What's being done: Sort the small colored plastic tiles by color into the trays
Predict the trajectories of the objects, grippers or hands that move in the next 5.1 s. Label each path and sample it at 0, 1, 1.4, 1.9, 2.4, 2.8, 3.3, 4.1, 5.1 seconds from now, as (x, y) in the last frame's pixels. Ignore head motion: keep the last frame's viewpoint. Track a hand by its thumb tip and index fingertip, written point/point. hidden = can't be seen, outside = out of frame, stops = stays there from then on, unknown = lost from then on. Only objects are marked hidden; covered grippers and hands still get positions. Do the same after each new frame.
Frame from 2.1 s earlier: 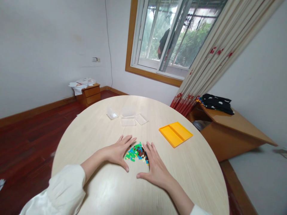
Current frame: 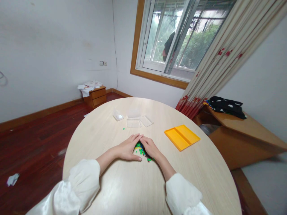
clear rectangular tray: (134, 123) (134, 123) (137, 125) (135, 126) (138, 127) (145, 124) stops
clear rectangular tray: (146, 121) (146, 121) (146, 121) (149, 122) (164, 128) (164, 130) (164, 130) (164, 130) (161, 132)
clear rectangular tray: (134, 113) (134, 113) (134, 113) (134, 113) (134, 113) (134, 113) (135, 113) (133, 121) (132, 123)
open yellow plastic tray: (182, 137) (182, 137) (182, 137) (182, 137) (187, 139) stops
left hand: (141, 161)/(143, 136) (144, 144)/(146, 143) (133, 131)/(133, 124) (131, 130)/(131, 129) (132, 129)/(132, 130) (137, 124)/(138, 122) (134, 114)/(129, 107) (127, 122)/(129, 125) (120, 123)/(121, 123)
right hand: (140, 138)/(135, 141) (143, 152)/(139, 144) (152, 135)/(150, 131) (151, 127)/(152, 126) (167, 134)/(167, 134) (168, 137)/(168, 136) (168, 137)/(168, 137) (167, 136)/(167, 137) (166, 136)/(166, 134)

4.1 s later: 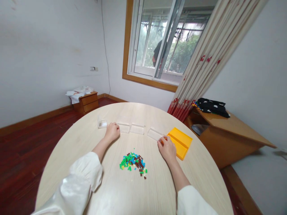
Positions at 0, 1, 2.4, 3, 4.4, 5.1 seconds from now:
pile of small colored plastic tiles: (134, 162) (134, 162) (129, 166) (133, 168) (132, 171) (132, 171)
small clear hinged box with white label: (103, 122) (107, 127) stops
left hand: (118, 129)/(120, 132) (111, 130)/(112, 131) (129, 151)/(129, 152) outside/(129, 167) (117, 197)/(112, 164) (99, 126)/(97, 124)
right hand: (159, 141)/(159, 141) (158, 141)/(158, 139) (127, 165)/(127, 160) (137, 175)/(140, 158) (147, 194)/(152, 170) (177, 152)/(171, 149)

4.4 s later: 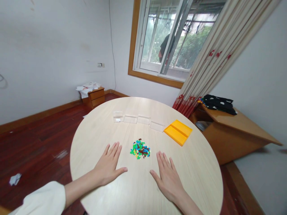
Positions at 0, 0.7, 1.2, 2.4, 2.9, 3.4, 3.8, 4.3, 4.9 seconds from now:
small clear hinged box with white label: (118, 117) (118, 117) (118, 119) (140, 129) (143, 132) stops
left hand: (127, 169)/(122, 147) (110, 115)/(108, 114) (113, 116)/(113, 118) (136, 125)/(135, 128) (139, 127)/(137, 132) (133, 129)/(132, 129) (132, 147)/(134, 147) stops
right hand: (151, 170)/(156, 154) (179, 139)/(174, 137) (160, 138)/(157, 137) (145, 138)/(141, 138) (144, 144)/(138, 144) (147, 140)/(142, 140) (147, 143)/(140, 145) (143, 148)/(136, 147) (143, 150)/(136, 151)

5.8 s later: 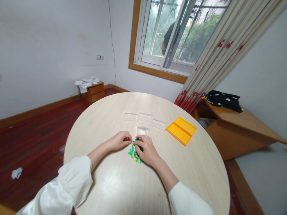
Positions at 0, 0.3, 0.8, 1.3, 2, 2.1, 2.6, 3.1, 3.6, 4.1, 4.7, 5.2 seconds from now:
left hand: (130, 142)/(132, 144) (132, 144)/(134, 145) (131, 146)/(133, 148) (133, 143)/(132, 145) (128, 141)/(128, 141) (127, 142)/(126, 141) (133, 133)/(134, 133) (136, 127)/(137, 128) (135, 139)/(133, 141) (134, 141)/(133, 142) (129, 151)/(132, 154) (132, 152)/(135, 155)
right hand: (136, 146)/(132, 145) (136, 145)/(132, 145) (148, 131)/(148, 134) (153, 129)/(150, 129) (154, 129)/(150, 129) (154, 130)/(150, 129) (154, 130)/(150, 129) (150, 132)/(147, 132) (140, 148)/(134, 150) (140, 150)/(135, 153) (138, 148)/(137, 150) (139, 144)/(137, 146)

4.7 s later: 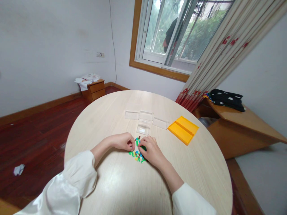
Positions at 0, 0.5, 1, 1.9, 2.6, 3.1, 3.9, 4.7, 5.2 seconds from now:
left hand: (130, 150)/(133, 153) (133, 151)/(136, 154) (135, 147)/(135, 150) (137, 126)/(136, 129) (135, 126)/(130, 131) (134, 126)/(129, 131) (135, 126)/(130, 131) (139, 133)/(134, 137) (135, 162)/(136, 161)
right hand: (139, 146)/(138, 149) (141, 143)/(139, 145) (151, 129)/(149, 129) (145, 135)/(143, 134) (138, 153)/(135, 156) (137, 151)/(133, 152) (135, 155)/(134, 156) (151, 130)/(152, 124) (150, 131)/(151, 124)

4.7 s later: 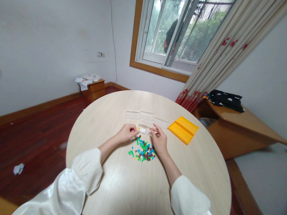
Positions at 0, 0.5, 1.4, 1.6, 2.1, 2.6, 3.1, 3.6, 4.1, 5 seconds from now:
left hand: (140, 133)/(135, 136) (136, 161)/(136, 160) (137, 151)/(137, 154) (139, 130)/(140, 131) (139, 128)/(141, 126) (139, 126)/(140, 125) (138, 125)/(139, 126) (141, 134)/(135, 138) (139, 150)/(140, 152) (139, 155)/(140, 157)
right hand: (151, 130)/(152, 124) (151, 130)/(152, 124) (150, 131)/(151, 124) (149, 132)/(147, 129) (139, 158)/(138, 159) (140, 158)/(137, 160) (138, 153)/(137, 157) (150, 131)/(149, 131) (151, 130)/(151, 123) (151, 131)/(149, 126)

